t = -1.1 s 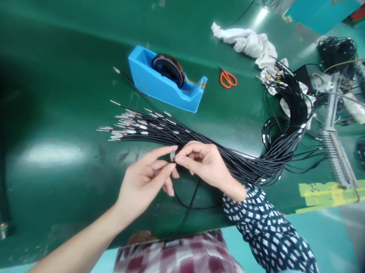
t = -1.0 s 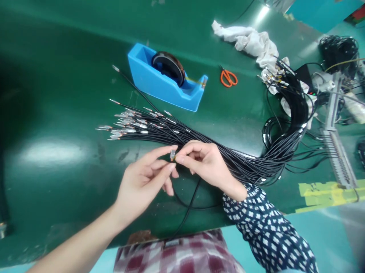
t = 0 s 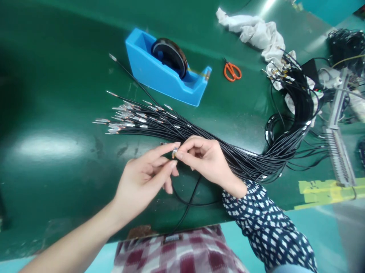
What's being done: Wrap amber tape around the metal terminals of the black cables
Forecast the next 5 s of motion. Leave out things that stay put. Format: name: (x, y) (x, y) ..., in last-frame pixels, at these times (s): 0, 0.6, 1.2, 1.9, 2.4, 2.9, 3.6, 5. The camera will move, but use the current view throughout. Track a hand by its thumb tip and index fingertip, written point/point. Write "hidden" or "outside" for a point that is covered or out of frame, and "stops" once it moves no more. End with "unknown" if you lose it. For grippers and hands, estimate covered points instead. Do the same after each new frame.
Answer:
left hand: (175, 164)/(178, 145) (179, 161)/(174, 158) (177, 158)/(171, 161) (177, 159)/(169, 164) (175, 160)/(169, 164) (176, 160)/(170, 164) (171, 155)/(172, 163) (179, 160)/(173, 166)
right hand: (176, 154)/(178, 157) (175, 155)/(177, 157) (179, 154)/(176, 147) (175, 154)/(177, 156) (173, 156)/(177, 156) (173, 156)/(176, 157) (174, 156)/(176, 158) (177, 151)/(178, 154)

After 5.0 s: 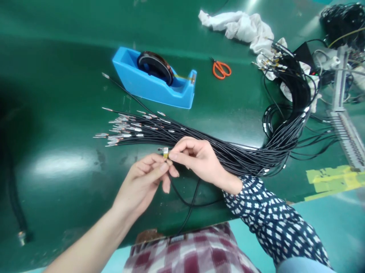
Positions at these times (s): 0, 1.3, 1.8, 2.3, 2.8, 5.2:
black cable with metal terminal: (177, 193) (178, 206) (199, 233) hidden hidden hidden
black cable with metal terminal: hidden hidden (176, 148) (173, 218) (169, 223) (178, 215)
piece of amber tape: (166, 156) (183, 171) hidden hidden hidden hidden
left hand: (172, 163)/(168, 169) (184, 178)/(179, 186) (181, 223)/(182, 219) (181, 177)/(184, 179) (177, 172)/(182, 174) (183, 169)/(182, 172)
right hand: (169, 155)/(171, 157) (182, 149)/(184, 143) (186, 167)/(194, 164) (184, 192)/(187, 190) (169, 161)/(169, 166) unknown

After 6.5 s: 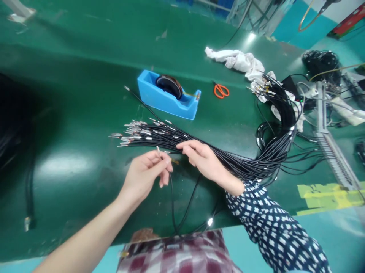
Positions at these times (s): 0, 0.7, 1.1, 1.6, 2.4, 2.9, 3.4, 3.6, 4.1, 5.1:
left hand: (173, 158)/(170, 163) (174, 160)/(174, 152) (174, 163)/(174, 154) (174, 163)/(173, 155) (174, 163)/(173, 155) (171, 159)/(172, 161) (178, 165)/(173, 169) (178, 164)/(173, 170) (173, 161)/(167, 164) (175, 164)/(168, 167)
right hand: (183, 148)/(176, 150) (177, 157)/(178, 159) (175, 158)/(176, 160) (175, 158)/(176, 160) (174, 157)/(176, 161) (173, 158)/(175, 163) (174, 159)/(174, 160) (174, 160)/(174, 160) (172, 162)/(176, 164) (171, 161)/(175, 161)

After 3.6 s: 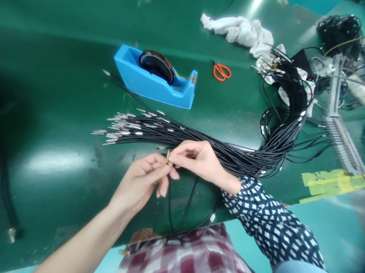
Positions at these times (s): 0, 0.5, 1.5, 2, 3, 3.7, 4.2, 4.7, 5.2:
black cable with metal terminal: (170, 209) (165, 208) (163, 205) (164, 205) (174, 205) (169, 208) (170, 209) (160, 216) (130, 239)
piece of amber tape: (168, 161) (165, 160) (165, 159) (164, 160) (167, 159) (168, 162) (168, 160) (171, 160) (135, 166)
left hand: (173, 164)/(168, 170) (168, 159)/(161, 163) (170, 163)/(163, 167) (162, 158)/(164, 168) (173, 164)/(170, 167) (173, 166)/(168, 168) (172, 164)/(173, 169) (174, 163)/(172, 172) (178, 181)/(170, 193)
right hand: (168, 161)/(169, 159) (166, 163)/(171, 163) (164, 162)/(170, 160) (162, 162)/(170, 162) (168, 158)/(170, 159) (168, 163)/(170, 162) (168, 154)/(170, 156) (178, 147)/(182, 142) (180, 148)/(186, 149)

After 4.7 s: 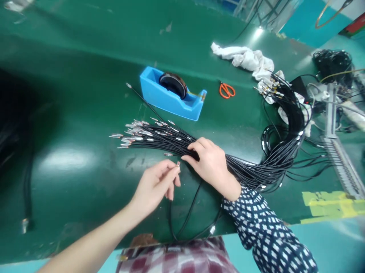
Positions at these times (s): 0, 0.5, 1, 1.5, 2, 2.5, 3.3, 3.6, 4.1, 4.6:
black cable with metal terminal: (170, 215) (144, 233) stops
black cable with metal terminal: hidden (186, 152) (181, 203) (181, 202) (179, 208) (182, 206) (181, 201) (170, 208) (191, 205) (191, 204)
orange-handled scissors: (226, 89) (226, 89) (226, 89) (226, 89) (226, 89) (226, 89) (225, 90) (230, 105) (225, 186) (222, 189)
piece of amber tape: (178, 167) (145, 169) stops
left hand: (181, 169)/(178, 178) (182, 188)/(174, 199) (173, 161)/(174, 169) (176, 164)/(178, 170) (177, 169)/(179, 175) (179, 167)/(180, 176) (177, 168)/(176, 174) (181, 177)/(174, 185) (187, 189)/(197, 189) (188, 189)/(194, 194)
right hand: (185, 154)/(189, 151) (187, 156)/(193, 157) (182, 201)/(184, 196) (185, 151)/(184, 151) (168, 164)/(172, 163) (170, 161)/(175, 163) (227, 90)/(229, 88) (228, 105)/(229, 108) (217, 205)/(233, 185) (213, 205)/(235, 188)

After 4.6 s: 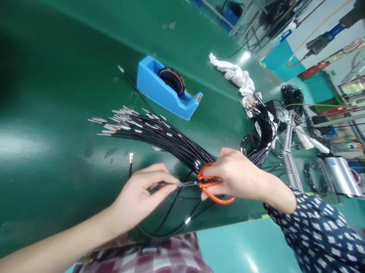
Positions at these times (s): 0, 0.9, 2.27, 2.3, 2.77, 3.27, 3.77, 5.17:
black cable with metal terminal: (178, 197) (181, 196) (167, 198) (168, 198) (166, 199) (168, 199) (172, 191) (172, 194)
orange-handled scissors: (208, 184) (209, 188) (219, 125) stops
piece of amber tape: hidden hidden hidden hidden (199, 100) (200, 111) (177, 157) (171, 157)
left hand: (176, 183)/(181, 187) (177, 186)/(185, 188) (173, 164)/(174, 173) (172, 164)/(174, 173) (171, 164)/(173, 174) (174, 166)/(174, 175) (166, 160)/(167, 156) (167, 159)/(167, 146)
right hand: (199, 197)/(219, 183) (201, 198)/(219, 189) (195, 96)/(195, 100) (195, 95)/(195, 100) (202, 102)/(201, 104) (199, 114)/(199, 113) (184, 151)/(175, 161) (174, 158)/(173, 160)

